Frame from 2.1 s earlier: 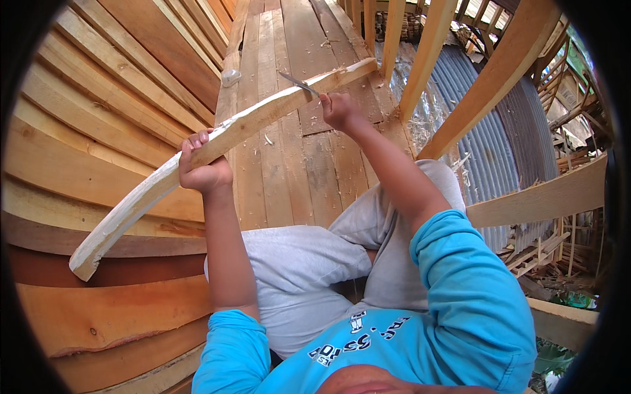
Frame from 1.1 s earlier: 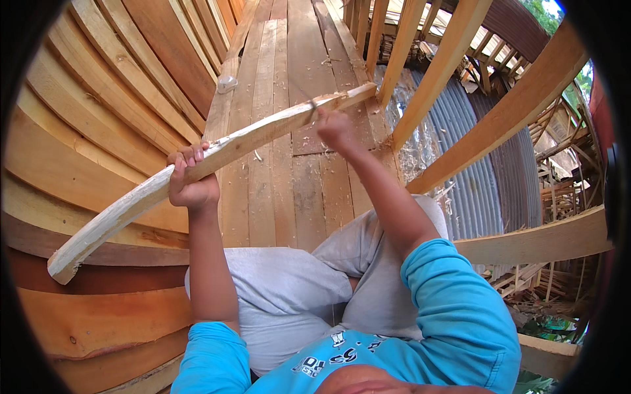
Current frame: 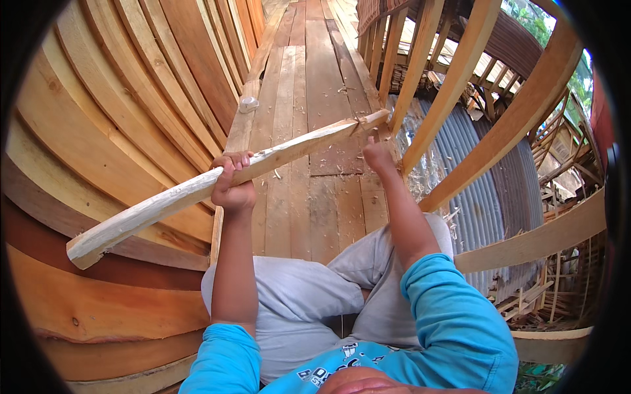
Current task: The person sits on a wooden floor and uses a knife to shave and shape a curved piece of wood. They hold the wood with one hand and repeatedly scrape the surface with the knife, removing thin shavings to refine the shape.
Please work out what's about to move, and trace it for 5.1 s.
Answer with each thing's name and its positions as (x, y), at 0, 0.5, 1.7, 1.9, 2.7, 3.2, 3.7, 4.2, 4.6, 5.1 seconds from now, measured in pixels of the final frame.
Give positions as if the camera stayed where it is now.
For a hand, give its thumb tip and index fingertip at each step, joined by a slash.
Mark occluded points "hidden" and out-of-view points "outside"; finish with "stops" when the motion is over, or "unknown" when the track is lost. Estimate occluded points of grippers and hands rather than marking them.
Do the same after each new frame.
long curved piece of pale wood: (258, 164) (250, 169) (248, 162) (245, 163) (248, 154) (257, 160) (252, 162) (255, 163) (249, 168) (260, 165)
knife with a dark handle: (363, 126) (351, 128) (342, 144) (346, 147) (329, 144) (305, 154) (308, 152) (348, 136) (328, 125) (333, 134)
left hand: (229, 166)/(232, 167) (202, 181)/(207, 177) (213, 175)/(222, 154) (222, 167)/(227, 149) (212, 149)/(203, 158) (208, 174)/(205, 180) (202, 157)/(206, 172) (220, 161)/(222, 167) (185, 169)/(191, 174) (200, 167)/(206, 178)
right hand: (370, 137)/(372, 148) (358, 129)/(357, 154) (347, 148)/(344, 159) (347, 148)/(346, 161) (335, 146)/(333, 167) (322, 145)/(326, 164) (325, 145)/(326, 163) (359, 136)/(363, 151) (332, 129)/(342, 155) (337, 138)/(344, 154)

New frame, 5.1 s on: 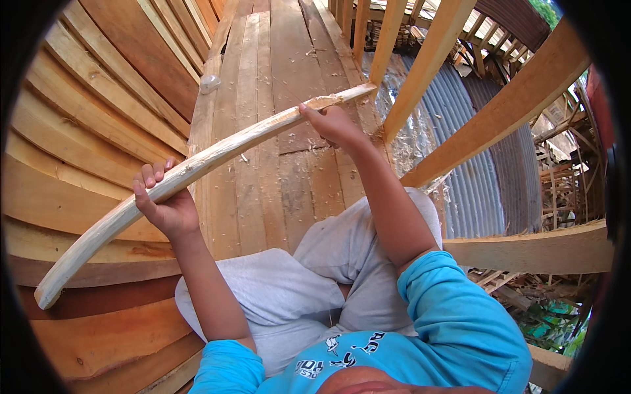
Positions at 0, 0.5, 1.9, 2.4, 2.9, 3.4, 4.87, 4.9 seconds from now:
long curved piece of pale wood: (202, 164) (195, 168) (190, 176) (185, 184) (197, 175) stops
knife with a dark handle: (301, 103) (306, 107) (342, 102) (295, 116) (305, 113) (324, 107) (291, 121) (290, 120)
left hand: (134, 184)/(147, 192) (156, 210)/(142, 148) (167, 180)/(166, 172) (161, 192)/(161, 182) (154, 192)/(158, 178) (156, 190)/(160, 179) (158, 186)/(164, 178) (158, 184)/(163, 178)
right hand: (304, 108)/(316, 125) (309, 110)/(326, 119) (345, 108)/(351, 120) (301, 119)/(307, 133) (311, 116)/(320, 136) (327, 111)/(333, 131) (297, 128)/(311, 146) (297, 129)/(312, 146)

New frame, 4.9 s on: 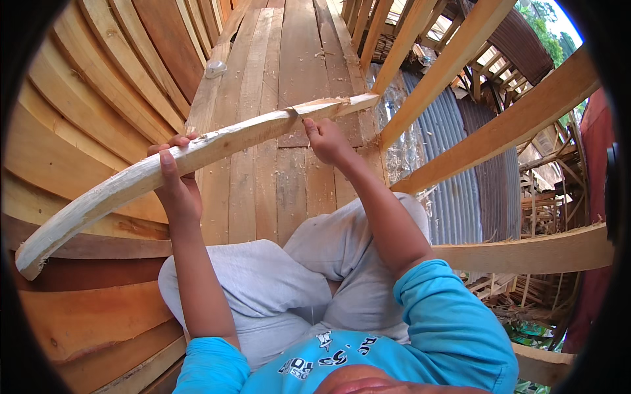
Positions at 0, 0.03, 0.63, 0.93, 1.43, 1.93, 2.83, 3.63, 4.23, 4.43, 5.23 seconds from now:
knife with a dark handle: (298, 114) (297, 113) (321, 105) (307, 123) (339, 111) (317, 107) (298, 104) (308, 101) (403, 85) (399, 91) (386, 108)
left hand: (164, 153)/(168, 148) (163, 152)/(168, 147) (170, 153)/(169, 147) (172, 154)/(171, 147) (173, 151)/(170, 144) (167, 157)/(167, 149) (159, 165)/(160, 156) stops
right hand: (303, 122)/(313, 142) (304, 122)/(314, 141) (324, 106)/(329, 120) (313, 128)/(319, 138) (342, 115)/(343, 121) (323, 110)/(320, 114) (297, 111)/(316, 131) (306, 102)/(318, 126) (411, 77)/(396, 94) (430, 95)/(409, 104) (386, 120)/(389, 125)

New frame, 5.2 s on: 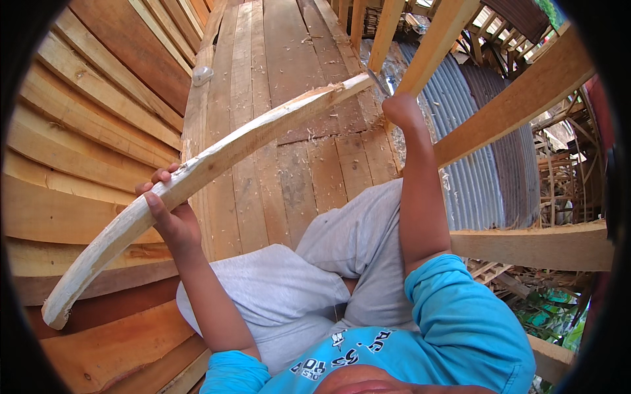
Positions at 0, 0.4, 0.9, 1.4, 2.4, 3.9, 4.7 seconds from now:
long curved piece of pale wood: (194, 174) (195, 174) (192, 176) (188, 179) (181, 185) (196, 173) (199, 173)
knife with a dark handle: (383, 89) (340, 147) (350, 110) (340, 117) (322, 153) stops
right hand: (386, 101)/(390, 106) (354, 150)/(352, 145) (359, 123)/(361, 120) (353, 132)/(356, 128) (236, 148)/(234, 141) (364, 107)/(359, 97) (363, 108)/(357, 91)

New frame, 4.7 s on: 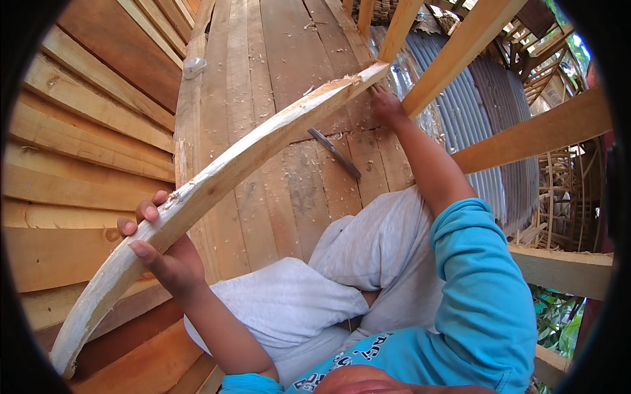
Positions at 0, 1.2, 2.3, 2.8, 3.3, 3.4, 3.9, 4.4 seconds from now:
long curved piece of pale wood: (197, 195) (192, 198) (169, 211) (174, 193) (179, 209) (185, 205) (197, 198) (193, 200)
knife with a dark handle: (335, 154) (332, 145) (400, 112) (408, 106) (362, 100) (336, 106) (310, 122) (291, 128)
left hand: (133, 250)/(136, 226) (144, 224)/(145, 205) (152, 214)/(145, 195) (178, 202)/(150, 189) (183, 237)/(135, 200) (185, 234)/(137, 195) (182, 236)/(141, 215) (182, 240)/(145, 233)
right hand: (376, 101)/(369, 82) (344, 156)/(349, 148) (403, 129)/(406, 122) (406, 119)/(424, 106) (359, 104)/(363, 92) (343, 114)/(346, 103) (321, 111)/(326, 134) (317, 114)/(324, 134)

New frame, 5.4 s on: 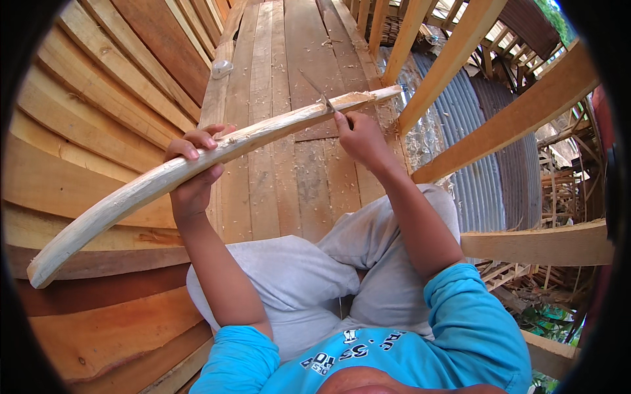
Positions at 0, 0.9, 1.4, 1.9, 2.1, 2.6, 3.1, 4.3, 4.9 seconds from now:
knife with a dark handle: (330, 107) (311, 112) (322, 103) (314, 106) (311, 110) (309, 104) (311, 100) (336, 96) (305, 103)
left hand: (223, 168)/(196, 156) (178, 183)/(155, 184) (205, 182)/(172, 184) (191, 187)/(158, 190) (193, 176)/(163, 177) (168, 174)/(164, 175) (180, 175)/(169, 175) (188, 173)/(177, 175) (187, 176)/(175, 179)
right hand: (339, 116)/(343, 131) (319, 119)/(325, 118) (331, 112)/(340, 113) (323, 115)/(332, 111) (320, 118)/(330, 116) (315, 111)/(322, 120) (319, 110)/(324, 118) (336, 107)/(342, 116) (322, 110)/(327, 123)

